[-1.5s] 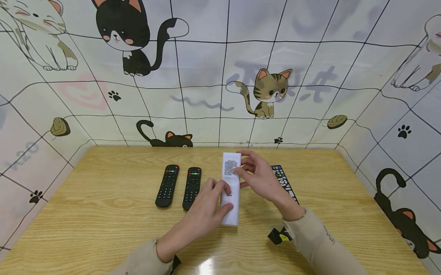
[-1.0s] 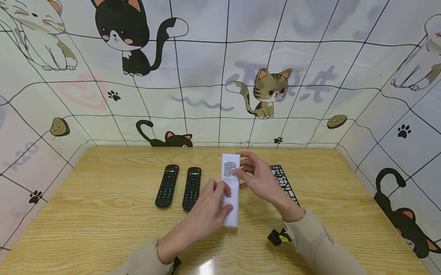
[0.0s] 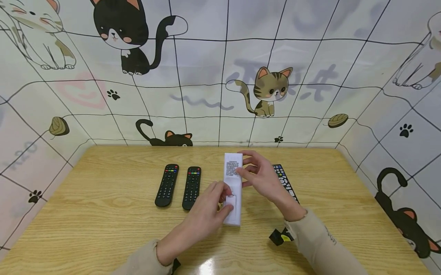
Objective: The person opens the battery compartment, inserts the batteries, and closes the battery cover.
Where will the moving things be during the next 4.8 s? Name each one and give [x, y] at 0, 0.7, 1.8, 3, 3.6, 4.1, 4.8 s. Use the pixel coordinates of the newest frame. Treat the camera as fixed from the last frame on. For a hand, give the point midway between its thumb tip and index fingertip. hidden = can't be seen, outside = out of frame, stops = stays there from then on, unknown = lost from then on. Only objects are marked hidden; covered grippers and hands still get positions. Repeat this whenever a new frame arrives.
white remote control: [233, 189] [234, 187] [239, 185] [242, 185] [241, 185] [243, 184] [245, 185]
white battery cover: [231, 208] [230, 209] [222, 213] [206, 231] [205, 234] [206, 238] [206, 238]
left hand: [234, 201] [235, 201] [227, 207] [213, 222] [215, 222] [223, 209] [226, 197]
right hand: [240, 162] [241, 159] [246, 159] [250, 158] stops

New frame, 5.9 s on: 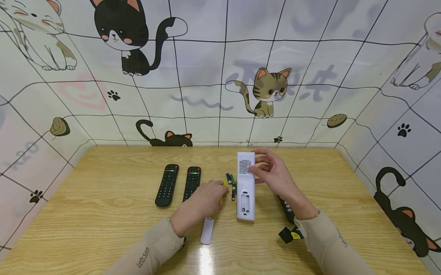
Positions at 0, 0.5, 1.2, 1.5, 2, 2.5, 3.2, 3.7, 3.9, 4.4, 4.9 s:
yellow battery: [223, 200] [222, 200] [234, 208] [238, 211] [238, 212] [238, 209] [238, 204] stops
left hand: [226, 202] [226, 202] [239, 210] [242, 215] [243, 214] [242, 213] [242, 211] [238, 198] [239, 195] stops

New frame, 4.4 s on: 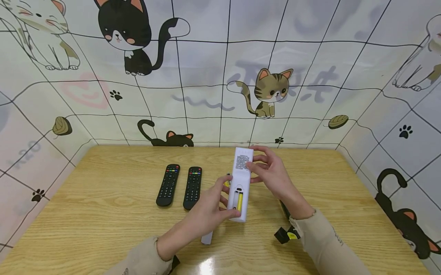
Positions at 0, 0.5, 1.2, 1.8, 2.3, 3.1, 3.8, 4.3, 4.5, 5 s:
white remote control: [240, 184] [241, 183] [240, 183] [245, 183] stops
yellow battery: [240, 202] [241, 201] [239, 199] [245, 201] stops
left hand: [240, 194] [241, 193] [239, 191] [238, 190] [229, 191] [230, 191] [223, 192] [222, 188] stops

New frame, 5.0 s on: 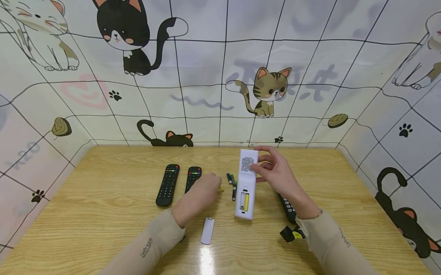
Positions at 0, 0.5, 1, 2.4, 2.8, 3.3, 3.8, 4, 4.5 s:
white remote control: [247, 184] [245, 184] [244, 182] [240, 185] [238, 184] stops
yellow battery: [247, 202] [245, 202] [245, 201] [240, 204] [239, 203] stops
yellow battery: hidden [220, 188] [218, 190] [235, 203] [234, 203] [234, 203] stops
left hand: [220, 189] [220, 190] [220, 190] [241, 196] [240, 198] [241, 196] [237, 185] stops
right hand: [255, 158] [253, 158] [252, 156] [247, 158] [246, 157] stops

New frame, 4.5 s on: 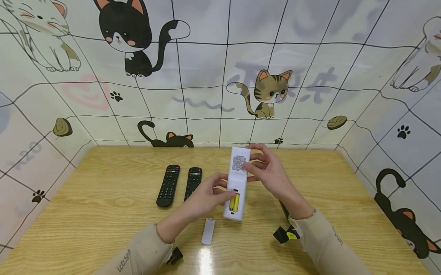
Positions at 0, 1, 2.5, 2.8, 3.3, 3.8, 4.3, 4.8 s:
left hand: [238, 186] [237, 186] [236, 187] [236, 188] [236, 189] [234, 188] [226, 198] [217, 219]

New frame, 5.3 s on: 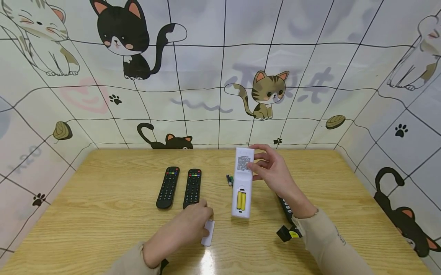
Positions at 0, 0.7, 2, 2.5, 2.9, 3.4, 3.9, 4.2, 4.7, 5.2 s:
white battery cover: [208, 234] [209, 234] [215, 226] [224, 213] [231, 209] [234, 207] stops
left hand: [212, 229] [216, 230] [223, 223] [229, 210] [234, 203] [238, 201] stops
right hand: [252, 157] [251, 157] [249, 157] [248, 158] [248, 158] [245, 158] stops

